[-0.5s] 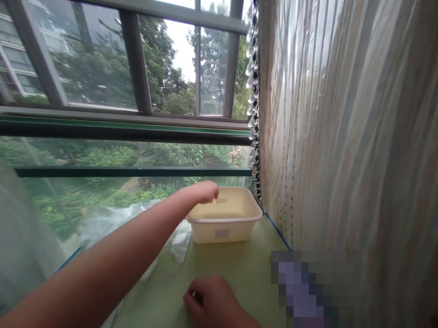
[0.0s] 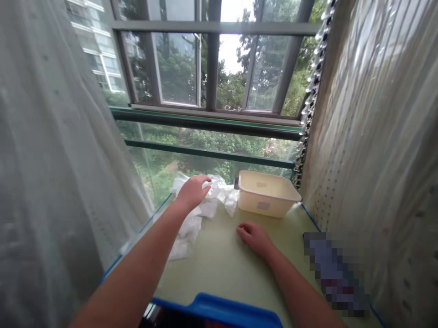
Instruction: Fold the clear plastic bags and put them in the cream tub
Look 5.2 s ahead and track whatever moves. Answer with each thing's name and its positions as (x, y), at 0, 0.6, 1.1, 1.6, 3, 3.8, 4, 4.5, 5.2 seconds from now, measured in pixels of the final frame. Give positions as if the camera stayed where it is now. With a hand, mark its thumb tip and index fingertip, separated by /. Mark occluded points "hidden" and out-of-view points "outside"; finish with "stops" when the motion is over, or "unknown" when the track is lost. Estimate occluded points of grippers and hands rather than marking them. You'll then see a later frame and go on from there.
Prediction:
clear plastic bag: (178, 250) (168, 254) (197, 272) (245, 227) (247, 229) (241, 245) (244, 243) (258, 262) (251, 266)
left hand: (211, 186)/(213, 181) (163, 258)/(162, 241) (188, 263)/(188, 238) (250, 226)/(249, 227) (236, 211)/(241, 215) (241, 229)/(239, 208) (236, 230)/(238, 218) (244, 226)/(235, 220) (245, 249)/(244, 231)
right hand: (239, 227)/(238, 231) (174, 276)/(171, 264) (220, 270)/(217, 270) (263, 226)/(264, 219) (262, 217)/(260, 223) (257, 230)/(256, 234) (265, 223)/(263, 230) (260, 238)/(259, 230) (259, 231)/(256, 218)

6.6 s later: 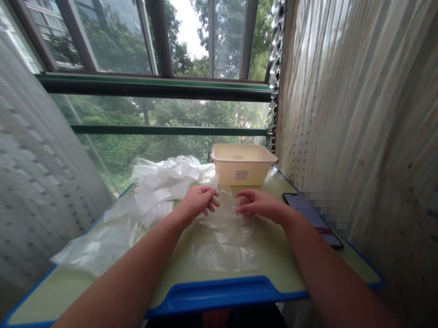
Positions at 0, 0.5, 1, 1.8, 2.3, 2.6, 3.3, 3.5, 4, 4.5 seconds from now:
clear plastic bag: (226, 232) (230, 232) (230, 235) (225, 240) (227, 239) (227, 240) (230, 244) (231, 243) stops
left hand: (218, 190)/(219, 197) (220, 194)/(217, 199) (216, 198)/(216, 200) (219, 196)/(211, 188) (219, 230)/(219, 210) (219, 234)/(220, 210) (210, 241)/(210, 224) (210, 236)/(213, 226) (198, 221)/(207, 224) (196, 209)/(202, 209)
right hand: (238, 209)/(234, 197) (240, 192)/(239, 193) (253, 196)/(249, 193) (245, 218)/(241, 217) (239, 218)/(239, 217) (243, 195)/(245, 201) (242, 208)/(237, 205) (243, 203)/(239, 200) stops

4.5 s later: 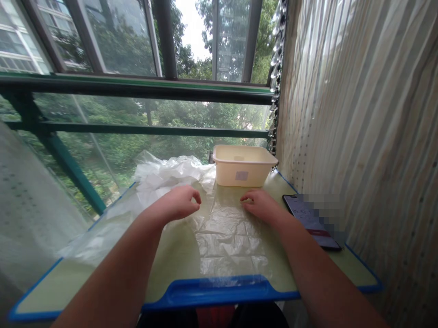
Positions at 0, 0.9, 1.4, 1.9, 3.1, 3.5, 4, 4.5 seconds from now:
left hand: (196, 208)/(201, 208) (219, 211)/(217, 201) (216, 206)/(219, 196) (210, 198)/(217, 191) (227, 203)/(222, 197) (229, 202)/(231, 201) (223, 210)/(228, 207) (221, 205)/(229, 197)
right hand: (245, 203)/(240, 202) (244, 199)/(240, 198) (233, 203)/(229, 198) (236, 195)/(231, 190) (233, 195)/(231, 195) (239, 201)/(227, 200) (240, 211)/(233, 196) (238, 206)/(229, 202)

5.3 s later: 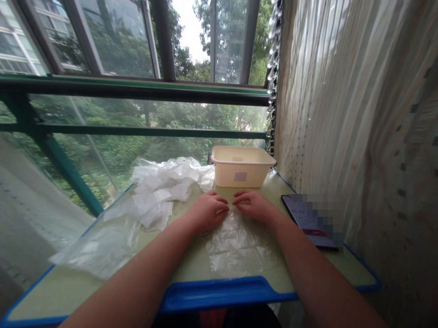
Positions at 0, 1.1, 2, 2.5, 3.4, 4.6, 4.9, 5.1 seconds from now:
clear plastic bag: (237, 241) (236, 241) (232, 238) (230, 238) (229, 239) (225, 237) (226, 239) (228, 239)
left hand: (227, 211)/(231, 212) (217, 204)/(214, 202) (217, 202)/(215, 199) (213, 200)/(219, 191) (208, 208)/(214, 210) (203, 211)/(210, 210) (196, 214)/(206, 213) (213, 206)/(221, 199)

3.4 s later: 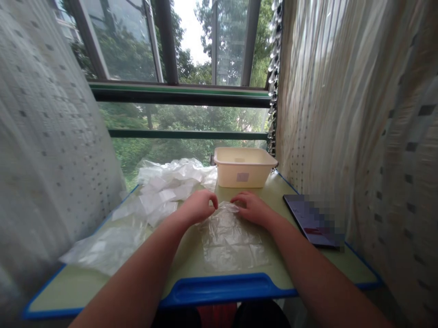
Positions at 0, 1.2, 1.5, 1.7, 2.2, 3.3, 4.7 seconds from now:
left hand: (211, 207)/(217, 209) (206, 210)/(213, 209) (200, 213)/(209, 212) (216, 205)/(223, 198) (226, 215)/(222, 219) (217, 216)/(221, 202) (212, 211)/(211, 212)
right hand: (236, 207)/(231, 203) (246, 210)/(230, 209) (238, 210)/(231, 208) (237, 209)/(231, 204) (237, 208)/(231, 206) (236, 209)/(232, 207) (229, 211)/(225, 208)

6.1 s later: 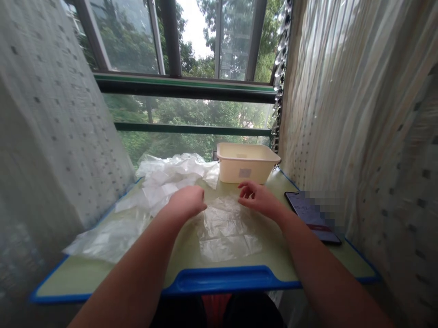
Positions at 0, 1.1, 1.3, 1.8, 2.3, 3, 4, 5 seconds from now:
left hand: (204, 207)/(201, 205) (207, 222)/(211, 218) (209, 220)/(213, 214) (225, 212)/(224, 198) (216, 202)/(222, 198) (231, 188)/(228, 190) (224, 205)/(226, 206) (238, 210)/(241, 198)
right hand: (241, 200)/(239, 192) (241, 207)/(237, 202) (240, 210)/(238, 207) (253, 191)/(251, 193) (243, 211)/(237, 210) (240, 188)/(238, 186) (241, 204)/(240, 203) (252, 207)/(245, 197)

